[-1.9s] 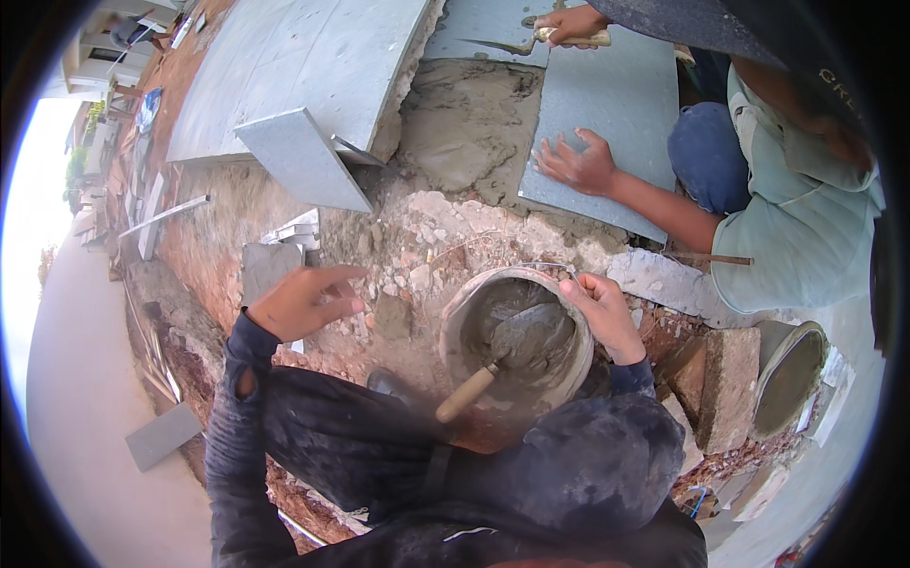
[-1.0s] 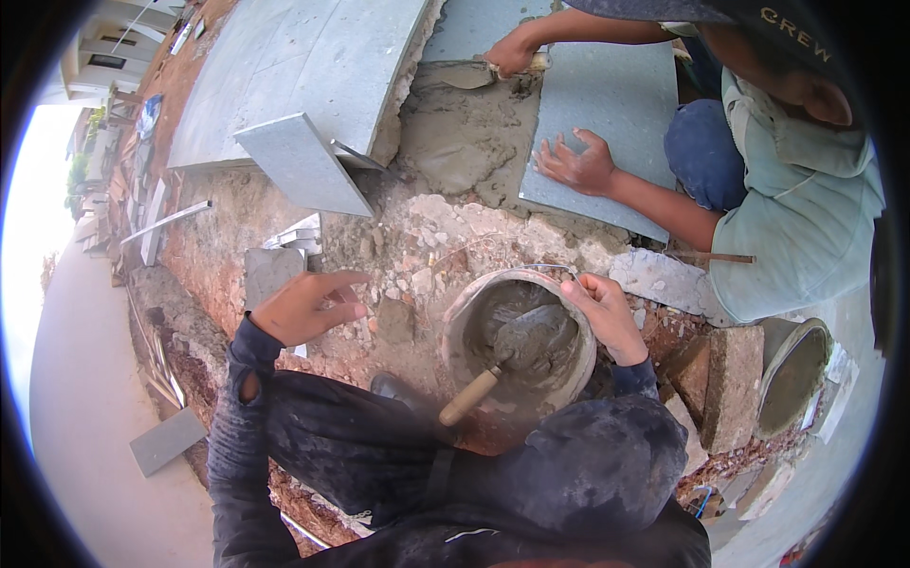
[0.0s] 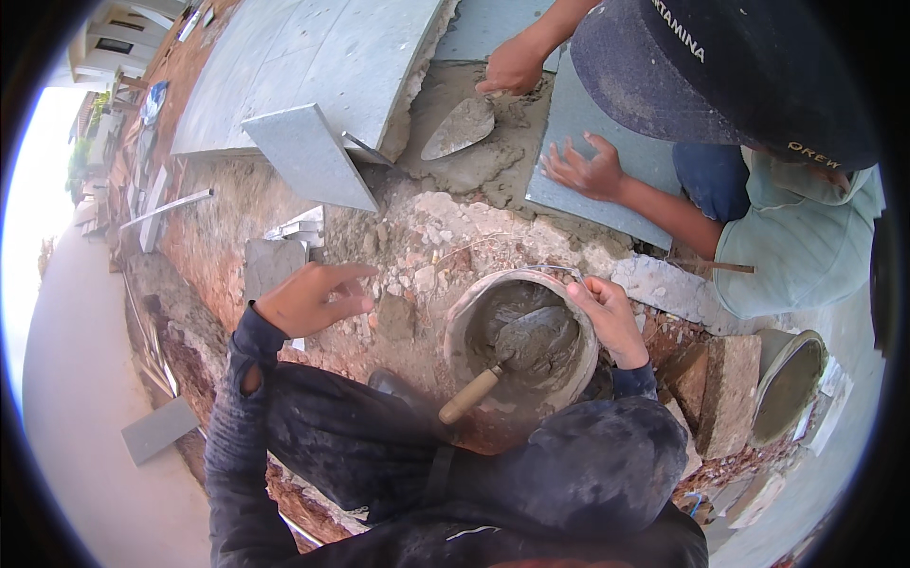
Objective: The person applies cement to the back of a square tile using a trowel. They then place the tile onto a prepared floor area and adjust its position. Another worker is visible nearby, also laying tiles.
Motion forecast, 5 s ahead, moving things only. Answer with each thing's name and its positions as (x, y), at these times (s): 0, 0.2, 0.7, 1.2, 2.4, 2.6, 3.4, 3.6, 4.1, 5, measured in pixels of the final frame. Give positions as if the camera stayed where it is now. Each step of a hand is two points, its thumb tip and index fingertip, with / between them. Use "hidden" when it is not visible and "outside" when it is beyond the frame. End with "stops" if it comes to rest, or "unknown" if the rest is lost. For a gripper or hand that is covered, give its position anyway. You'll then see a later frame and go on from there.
red mortar bucket with trowel: (519, 345) (519, 345) (519, 345) (520, 347) (531, 331) (542, 337) (569, 455) (564, 459) (583, 453) (588, 444)
left hand: (365, 304)/(374, 272) (367, 304)/(373, 273) (364, 308)/(369, 277) (357, 337)/(362, 295) (437, 296)/(453, 279) (418, 284)/(431, 265) (424, 295)/(437, 275) (437, 295)/(449, 277) (437, 309)/(441, 290) (470, 370)/(470, 353)
right hand: (573, 285)/(580, 306) (572, 285)/(580, 305) (576, 284)/(585, 305) (592, 281)/(589, 310) (597, 269)/(599, 303) (607, 262)/(612, 299) (597, 521)/(596, 501) (596, 520)/(599, 496) (608, 517)/(593, 507) (498, 485)/(545, 461)

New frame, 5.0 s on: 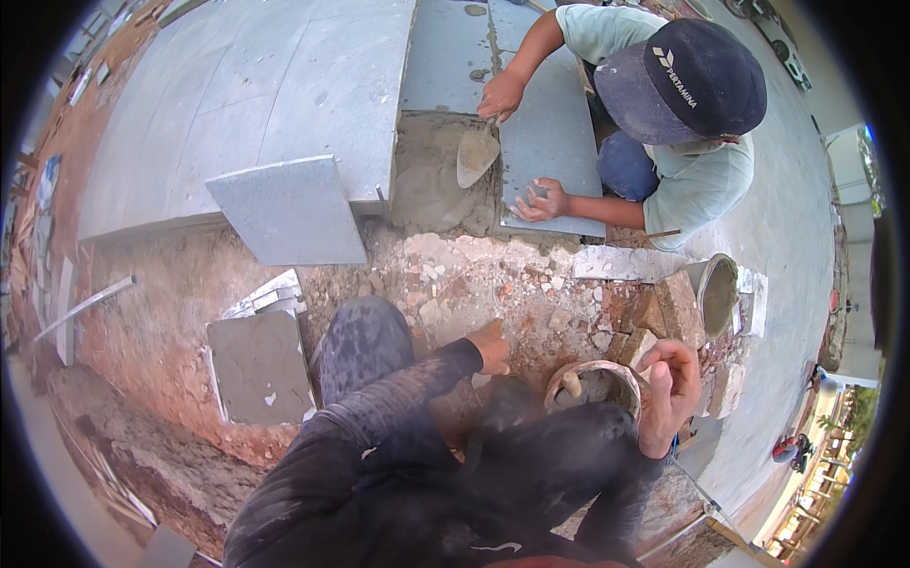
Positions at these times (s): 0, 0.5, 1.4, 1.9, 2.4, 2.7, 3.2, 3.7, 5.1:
left hand: (506, 370)/(496, 359) (495, 381)/(488, 370) (495, 383)/(485, 371) (521, 377)/(511, 365) (523, 373)/(513, 361) (524, 377)/(516, 365) (526, 379)/(527, 360) (476, 466)/(464, 436) (680, 301)/(654, 311)
right hand: (658, 362)/(661, 345) (512, 388)/(519, 367) (506, 399)/(518, 372) (612, 233)/(627, 200) (612, 323)/(621, 325) (604, 346)/(620, 352) (586, 353)/(594, 356) (568, 414)/(568, 411) (826, 388)/(818, 385)

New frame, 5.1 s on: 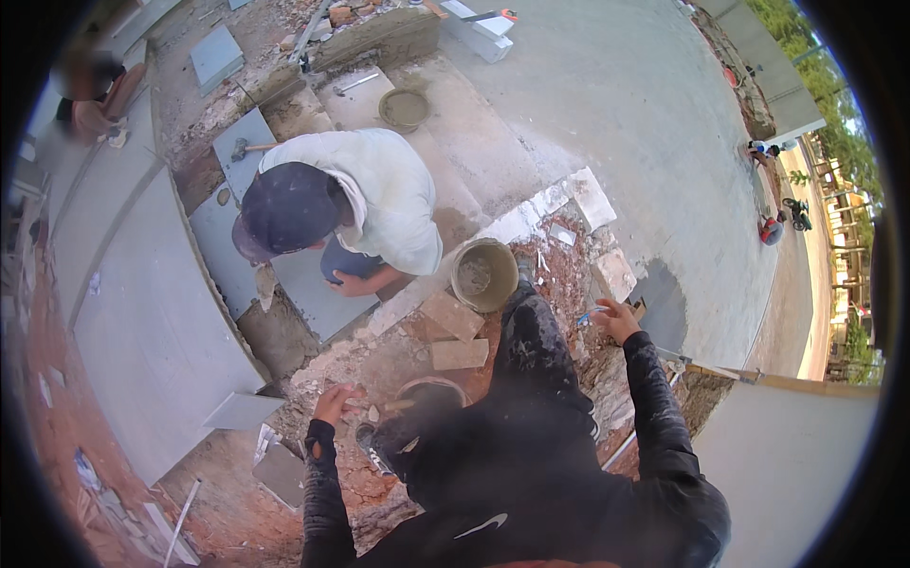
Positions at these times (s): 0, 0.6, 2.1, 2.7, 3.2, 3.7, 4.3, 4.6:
grey cement-coated bucket: (483, 275) (483, 275) (483, 275) (513, 204) (495, 28) (504, 24) (525, 59) (505, 60)
left hand: (347, 389)/(352, 389) (538, 241)/(523, 243) (484, 245)/(493, 237) (532, 230)/(531, 231) (493, 63)/(486, 74) (470, 35)/(471, 55) (506, 130)/(515, 135) (491, 117)/(497, 122)
right hand: (592, 315)/(597, 302) (584, 244)/(584, 248) (517, 88)/(513, 87) (486, 78)/(484, 79) (526, 51)/(519, 46) (506, 17)/(509, 19) (522, 58)/(529, 60) (516, 58)/(522, 60)

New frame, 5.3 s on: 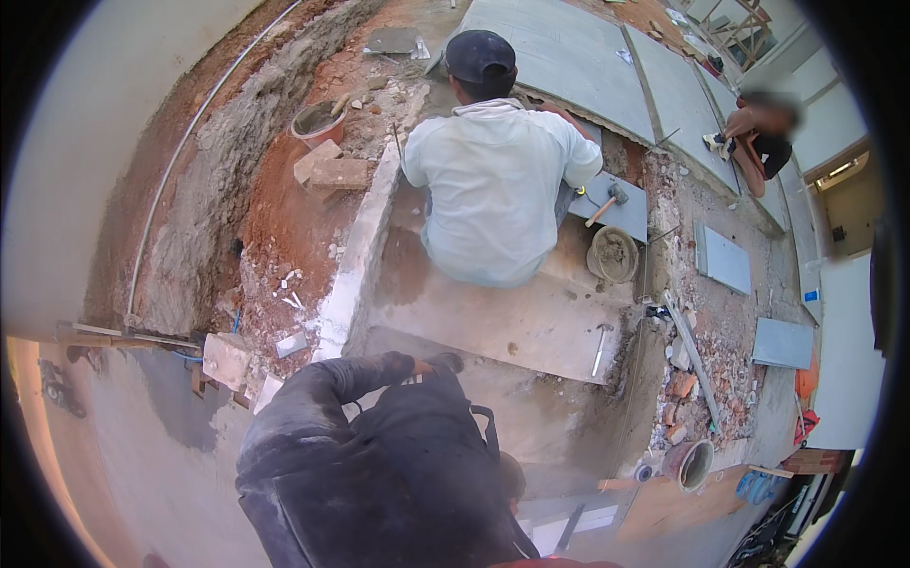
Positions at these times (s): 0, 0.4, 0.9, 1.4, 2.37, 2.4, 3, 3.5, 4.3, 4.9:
grey cement-coated bucket: (510, 477) (515, 467) (523, 453) (484, 415) (415, 340) (416, 339) (419, 340) (416, 343) (430, 354) (413, 347)
left hand: (432, 376)/(435, 375) (412, 376)/(412, 387) (369, 432)/(367, 432) (318, 428)/(321, 428) (360, 463)/(357, 461) (359, 463)/(357, 461) (350, 456)/(349, 455) (339, 448)/(338, 447) (313, 430)/(319, 429) (354, 475)/(359, 472)
right hand: (519, 490)/(510, 495) (525, 483)/(517, 489) (544, 457)/(538, 464) (505, 406)/(503, 408) (419, 341)/(429, 343) (418, 342)/(429, 343) (418, 349)/(429, 349) (414, 350)/(427, 349) (427, 363)/(439, 363) (415, 333)/(423, 336)

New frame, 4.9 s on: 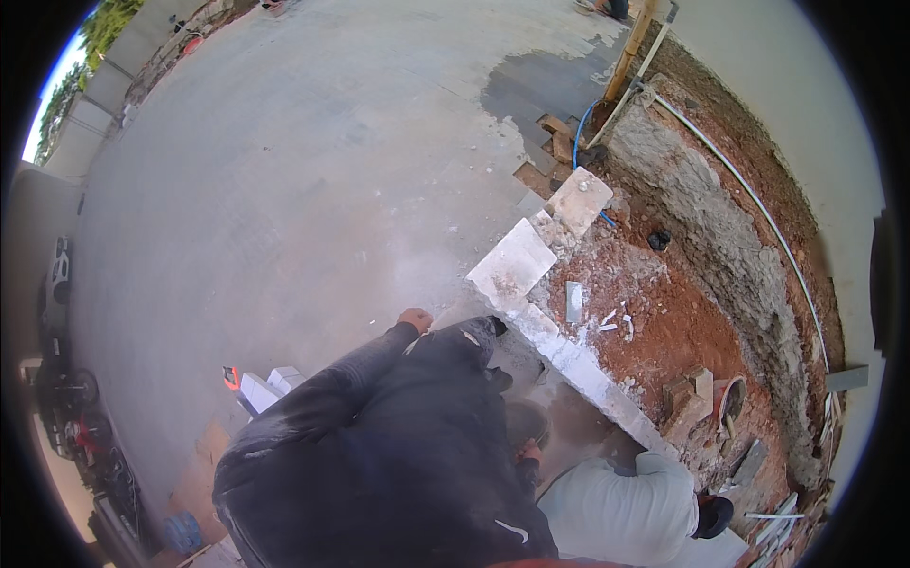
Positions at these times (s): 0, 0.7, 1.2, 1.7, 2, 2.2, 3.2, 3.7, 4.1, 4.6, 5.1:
grey cement-coated bucket: (523, 429) (553, 287) (511, 259) (573, 207) (585, 186) (582, 203) stops
left hand: (431, 318)/(432, 320) (322, 267)/(322, 275) (340, 221)/(343, 227) (415, 123)/(413, 127) (473, 97)/(471, 97) (516, 77)/(513, 80) (716, 145)/(708, 142) (747, 219)/(742, 214) (779, 277)/(776, 272) (776, 342)/(774, 339) (774, 381)/(771, 376)
right hand: (533, 435)/(526, 439) (579, 333)/(578, 317) (563, 250)/(557, 252) (603, 216)/(600, 219) (604, 188)/(603, 196) (588, 194)/(584, 203) (700, 282)/(691, 289) (722, 330)/(715, 339) (720, 366)/(713, 373) (716, 363)/(709, 370) (740, 362)/(735, 363)

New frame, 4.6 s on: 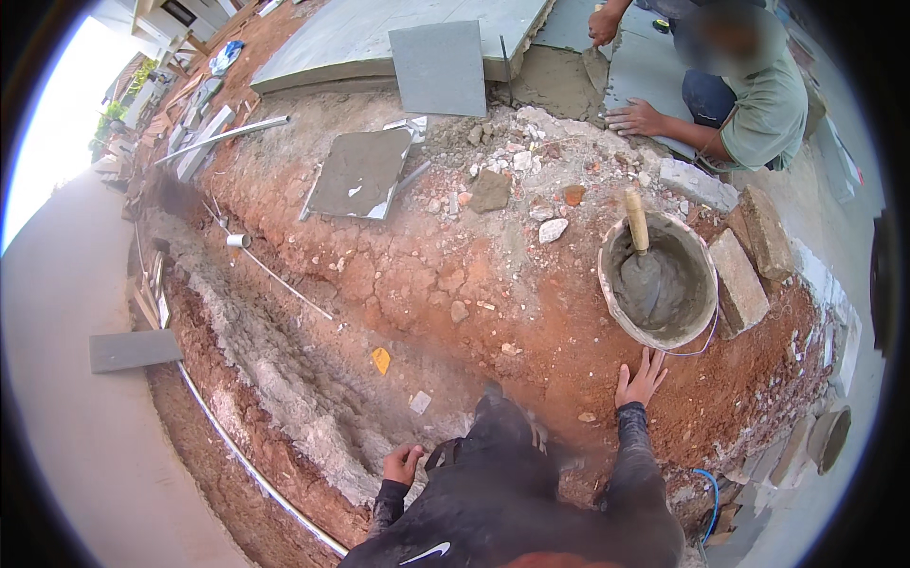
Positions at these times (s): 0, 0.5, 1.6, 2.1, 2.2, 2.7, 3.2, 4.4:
left hand: (416, 448)/(418, 450) (368, 360)/(374, 369) (363, 339)/(362, 342) (338, 382)/(349, 381) (337, 361)/(342, 360) (322, 239)/(328, 245) (325, 178)/(338, 190) (316, 169)/(320, 170)
right hand: (626, 366)/(649, 347) (566, 386)/(581, 381) (503, 366)/(491, 370) (471, 321)/(477, 322) (469, 319)/(477, 319) (437, 195)/(434, 210) (431, 170)/(433, 189) (426, 179)/(437, 186)

